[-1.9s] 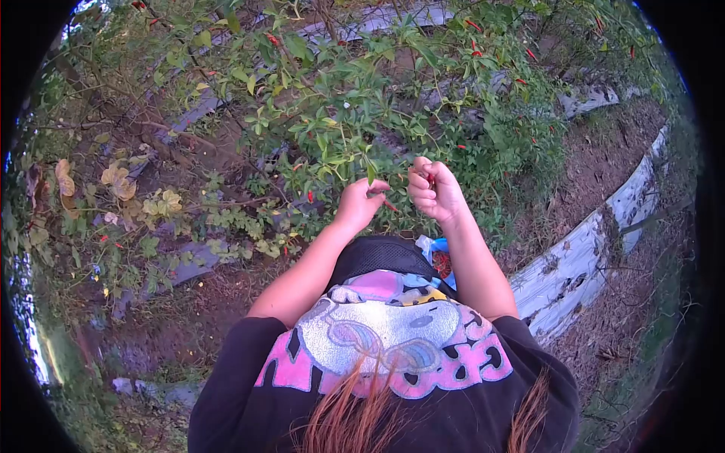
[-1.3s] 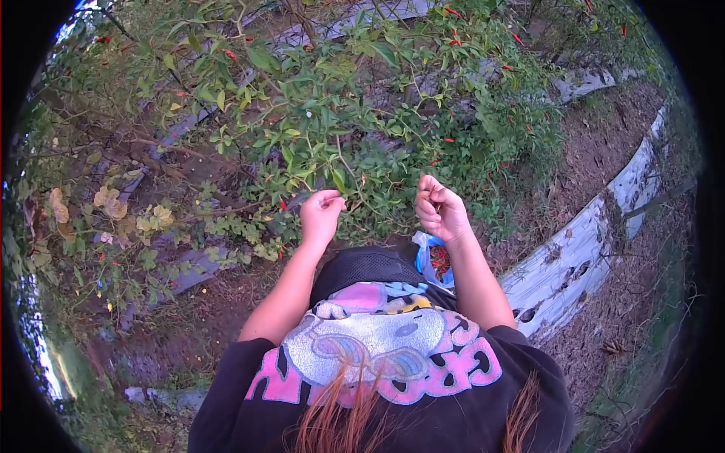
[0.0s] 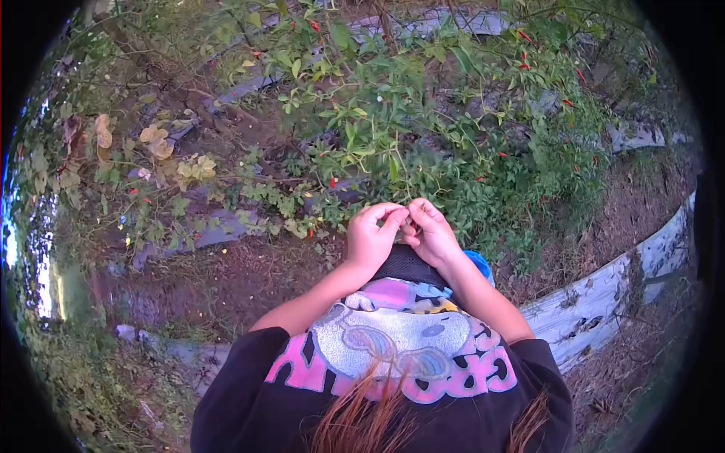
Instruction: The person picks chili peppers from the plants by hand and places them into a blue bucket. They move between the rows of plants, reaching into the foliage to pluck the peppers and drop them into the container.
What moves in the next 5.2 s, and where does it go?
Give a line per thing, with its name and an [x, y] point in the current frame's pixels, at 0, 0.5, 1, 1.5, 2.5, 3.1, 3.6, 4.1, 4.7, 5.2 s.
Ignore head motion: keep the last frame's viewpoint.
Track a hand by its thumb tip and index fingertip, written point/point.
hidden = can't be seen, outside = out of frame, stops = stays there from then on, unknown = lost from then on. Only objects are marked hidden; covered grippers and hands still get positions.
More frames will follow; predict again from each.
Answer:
small handful of red chili peppers: [413, 229] [374, 200] [356, 195] [368, 208] [472, 278] hidden hidden hidden hidden hidden
left hand: [401, 214]/[398, 207] [317, 173]/[308, 160] [335, 175]/[338, 161] [353, 186]/[356, 180] [319, 170]/[310, 147] [305, 209]/[293, 188] [410, 234]/[413, 221] [481, 175]/[481, 171] [468, 175]/[465, 171] [467, 211]/[480, 174]
right hand: [414, 204]/[410, 209] [362, 178]/[359, 184] [347, 182]/[342, 181] [361, 191]/[354, 191] [493, 286]/[497, 287] [514, 173]/[515, 172] [488, 185]/[487, 184] [486, 185]/[483, 184] [472, 180]/[470, 180] [532, 193]/[530, 191]

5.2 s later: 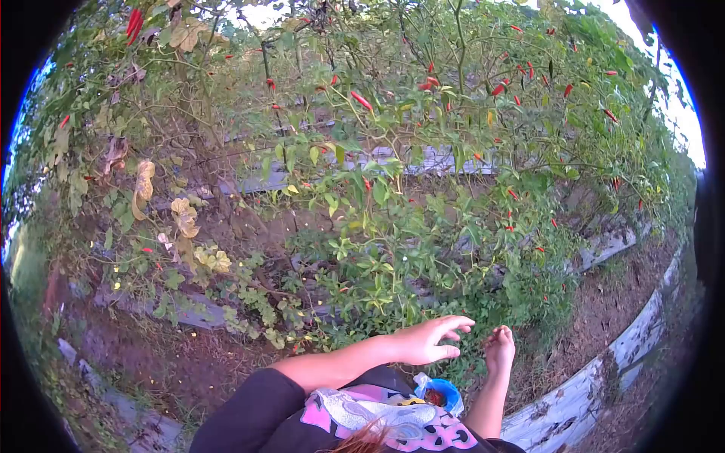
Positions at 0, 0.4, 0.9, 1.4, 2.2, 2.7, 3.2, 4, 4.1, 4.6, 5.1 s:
handful of red chili peppers: hidden hidden hidden hidden hidden [291, 264] [285, 215] [282, 166] [281, 161] [289, 170] [295, 159]
left hand: [456, 347]/[468, 321] [354, 132]/[355, 123] [383, 144]/[390, 147] [381, 158]/[386, 161] [278, 152]/[280, 144] [264, 112]/[269, 109] [261, 159]/[261, 156] [262, 175]/[263, 172] [264, 180]/[265, 177] [266, 187]/[266, 185] [268, 192]/[268, 189]
right hand: [504, 328]/[502, 326] [496, 315]/[493, 317] [399, 150]/[405, 158] [386, 168]/[388, 171] [354, 209]/[343, 205] [287, 243]/[287, 247] [263, 164]/[266, 153] [285, 143]/[288, 149] [280, 147]/[289, 155] [286, 157]/[285, 160] [294, 144]/[292, 139]

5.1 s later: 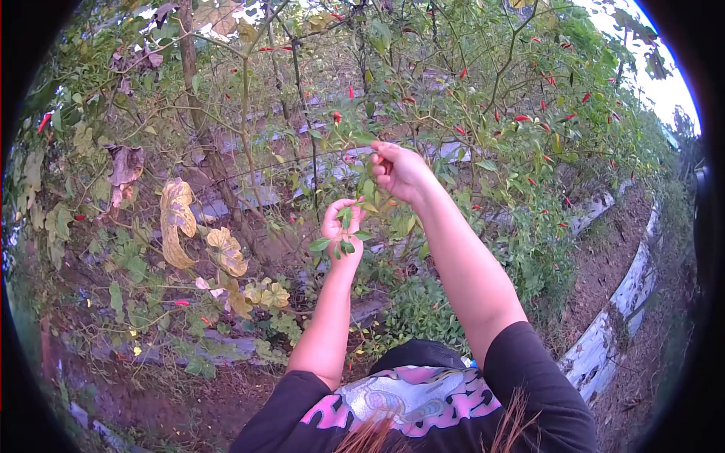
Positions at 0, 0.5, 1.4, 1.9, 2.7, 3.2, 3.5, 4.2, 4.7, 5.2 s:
handful of red chili peppers: [382, 166] hidden hidden hidden hidden hidden hidden [233, 331] [278, 354] [259, 351]
left hand: [357, 206]/[355, 202] [355, 207]/[352, 204] [353, 207]/[348, 202] [359, 208]/[353, 204] [272, 322]/[265, 319] [195, 314]/[198, 305] [199, 313]/[200, 306] [225, 316]/[232, 315] [219, 316]/[220, 316] [219, 323]/[215, 314]
right hand: [380, 151]/[374, 145] [413, 103]/[414, 112] [455, 165]/[456, 163] [473, 181]/[471, 176] [393, 312]/[398, 319] [234, 341]/[235, 344] [212, 319]/[215, 314] [232, 330]/[238, 332] [259, 341]/[266, 349] [243, 341]/[242, 343]

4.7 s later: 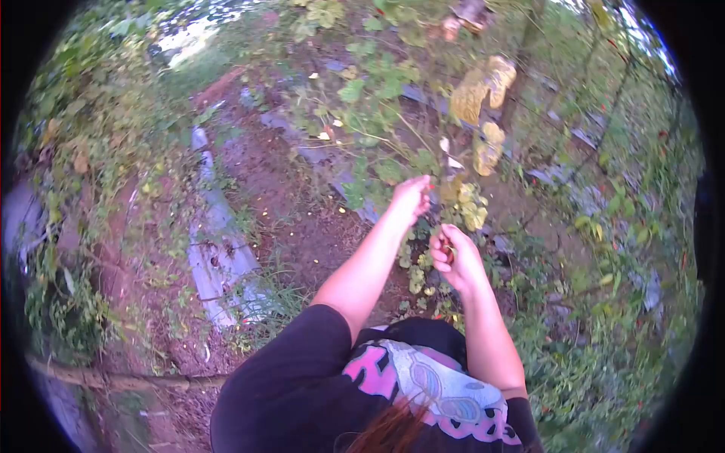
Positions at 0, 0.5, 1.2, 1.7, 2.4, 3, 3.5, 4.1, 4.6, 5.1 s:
handful of red chili peppers: [447, 248] [431, 232] [402, 215] [397, 233] [391, 259] [383, 254] [388, 260] [391, 262] [398, 263] [389, 249]
left hand: [427, 179]/[427, 180] [421, 183]/[424, 175] [413, 191]/[414, 181] [384, 170]/[394, 163] [376, 95]/[382, 95] [345, 110]/[352, 111] [346, 115]/[352, 112] [369, 223]/[369, 216] [374, 212]/[379, 213] [375, 206]/[378, 210]
right hand: [447, 226]/[445, 235] [429, 212]/[426, 213] [406, 205]/[405, 206] [407, 219]/[402, 223] [399, 243]/[395, 243] [388, 238]/[385, 238] [393, 245]/[390, 245] [398, 247]/[395, 250] [401, 243]/[401, 246] [373, 219]/[373, 223]

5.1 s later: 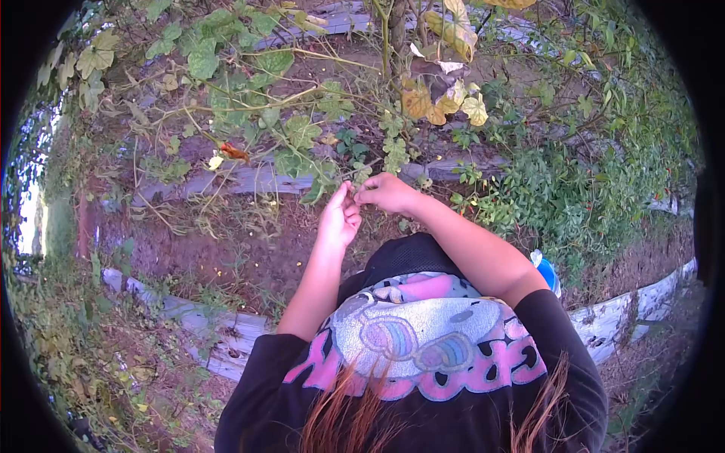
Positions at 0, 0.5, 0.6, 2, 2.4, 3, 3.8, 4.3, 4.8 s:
handful of red chili peppers: [427, 221] [405, 217] [399, 216] [582, 299] [581, 289] hidden hidden hidden hidden
left hand: [343, 184]/[349, 185] [330, 171]/[336, 173] [329, 174]/[338, 177] [509, 154]/[500, 148] [520, 173]/[508, 166] [523, 177]/[516, 171] [468, 221]/[464, 218] [449, 238]/[446, 236] [425, 251]/[423, 250]
right hand: [359, 200]/[361, 203] [370, 221]/[370, 226] [384, 204]/[385, 211] [589, 290]/[586, 289] [595, 288]/[590, 291] [606, 255]/[605, 254] [594, 260]/[593, 263] [572, 280]/[571, 274] [461, 210]/[462, 212]

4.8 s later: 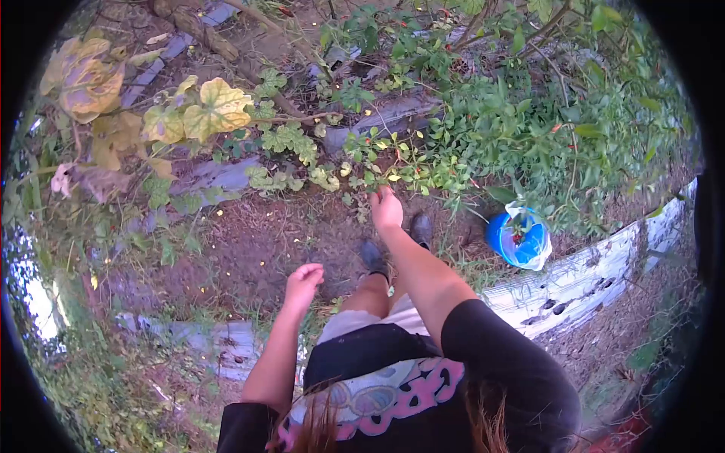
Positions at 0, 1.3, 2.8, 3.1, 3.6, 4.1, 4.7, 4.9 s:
left hand: [321, 271]/[322, 267] [387, 196]/[390, 193] [373, 192]/[375, 192] [373, 191]/[375, 191] [372, 195]/[376, 195] [377, 200]/[379, 200] stops
right hand: [373, 196]/[379, 196] [390, 205]/[390, 209] [387, 200]/[385, 197] [388, 196]/[385, 198] [404, 183]/[397, 179] [391, 157]/[403, 163] [384, 153]/[396, 150] [385, 149]/[394, 149]

